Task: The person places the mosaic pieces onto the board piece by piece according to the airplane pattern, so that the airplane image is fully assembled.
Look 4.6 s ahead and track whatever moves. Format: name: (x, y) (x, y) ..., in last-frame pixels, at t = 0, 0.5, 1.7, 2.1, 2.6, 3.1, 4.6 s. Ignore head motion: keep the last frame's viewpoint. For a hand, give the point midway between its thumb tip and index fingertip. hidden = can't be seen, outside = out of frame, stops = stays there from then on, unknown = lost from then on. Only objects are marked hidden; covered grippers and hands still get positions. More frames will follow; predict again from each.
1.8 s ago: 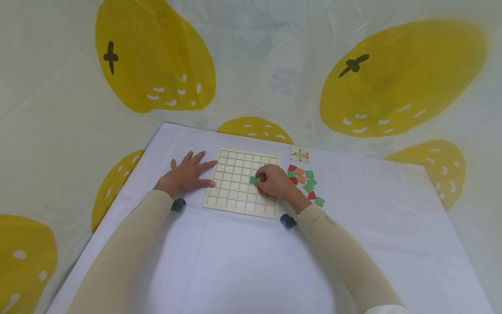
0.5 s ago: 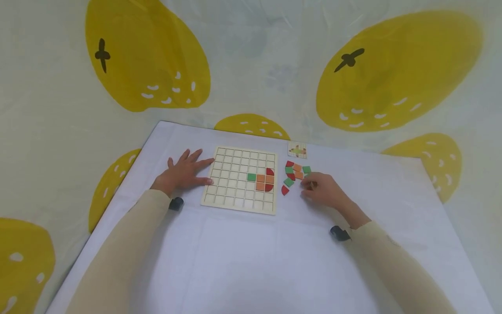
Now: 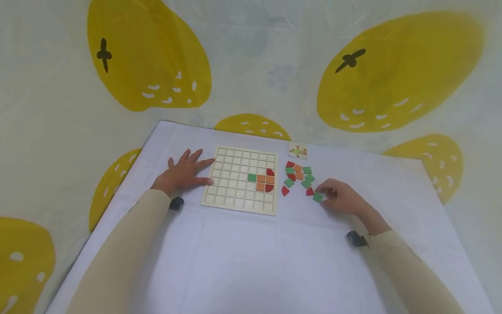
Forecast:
green square mosaic tile: (318, 197) (314, 199) (293, 197) (285, 195) (275, 194) (270, 192) (254, 186)
right hand: (324, 198) (320, 200) (299, 199) (291, 196) (282, 196) (276, 194) (260, 190)

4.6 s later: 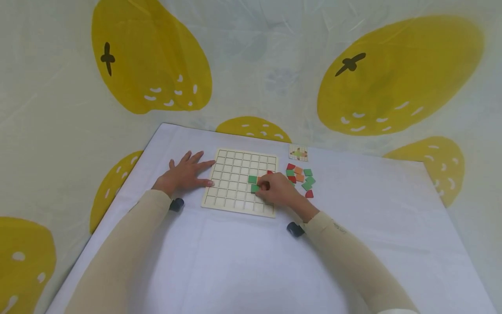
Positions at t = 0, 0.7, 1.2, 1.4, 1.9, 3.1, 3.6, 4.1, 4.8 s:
green square mosaic tile: (307, 186) (307, 186) (307, 186) (307, 186) (307, 186) (307, 186) (308, 186) (305, 186) (294, 186)
right hand: (260, 192) (256, 191) (256, 190) (256, 190) (264, 187) (313, 187) (313, 187) (311, 187) (298, 186)

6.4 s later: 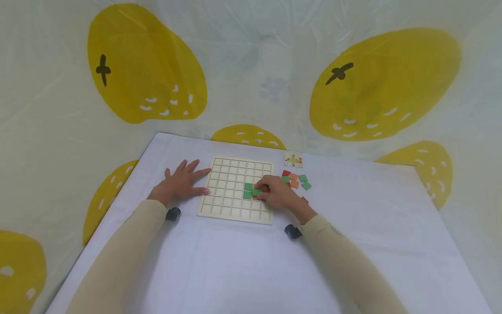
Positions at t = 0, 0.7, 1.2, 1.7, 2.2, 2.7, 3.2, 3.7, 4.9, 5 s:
green square mosaic tile: (256, 192) (247, 190) (244, 189) (241, 186) stops
right hand: (260, 194) (252, 191) (248, 190) (245, 188) stops

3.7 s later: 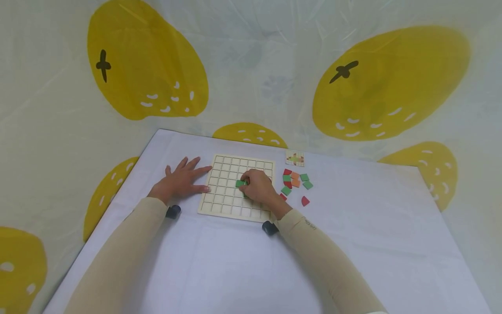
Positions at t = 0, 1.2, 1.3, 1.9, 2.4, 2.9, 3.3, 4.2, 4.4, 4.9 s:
green square mosaic tile: (286, 191) (286, 191) (286, 191) (286, 191) (286, 191) (286, 191) (283, 192) (280, 192) (276, 191) (266, 187)
right hand: (244, 185) (245, 185) (246, 184) (274, 185) (290, 187) (290, 192) (288, 193) (284, 195) (280, 193) (270, 188)

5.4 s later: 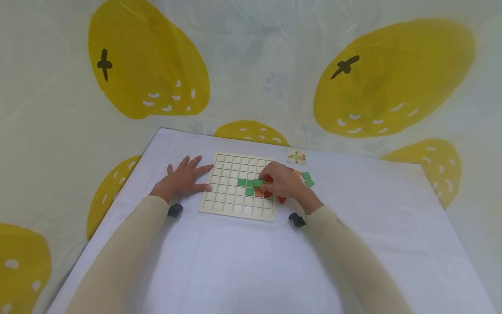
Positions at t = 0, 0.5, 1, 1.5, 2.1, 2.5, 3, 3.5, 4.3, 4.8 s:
green square mosaic tile: (258, 183) (250, 182) (243, 180) (241, 181) (236, 180) stops
right hand: (263, 184) (255, 183) (250, 181) (245, 182) (241, 181) (239, 181) (238, 180) (238, 181) (242, 179) (256, 178)

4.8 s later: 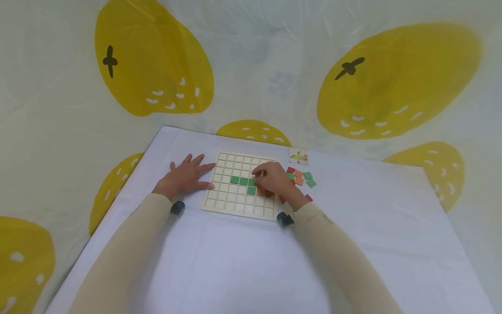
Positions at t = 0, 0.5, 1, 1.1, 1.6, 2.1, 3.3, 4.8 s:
green square mosaic tile: (311, 182) (311, 182) hidden hidden hidden hidden (311, 185) (291, 187)
right hand: (258, 177) (276, 177) (291, 181) (294, 182) (303, 183) (307, 182) (317, 184) (296, 188)

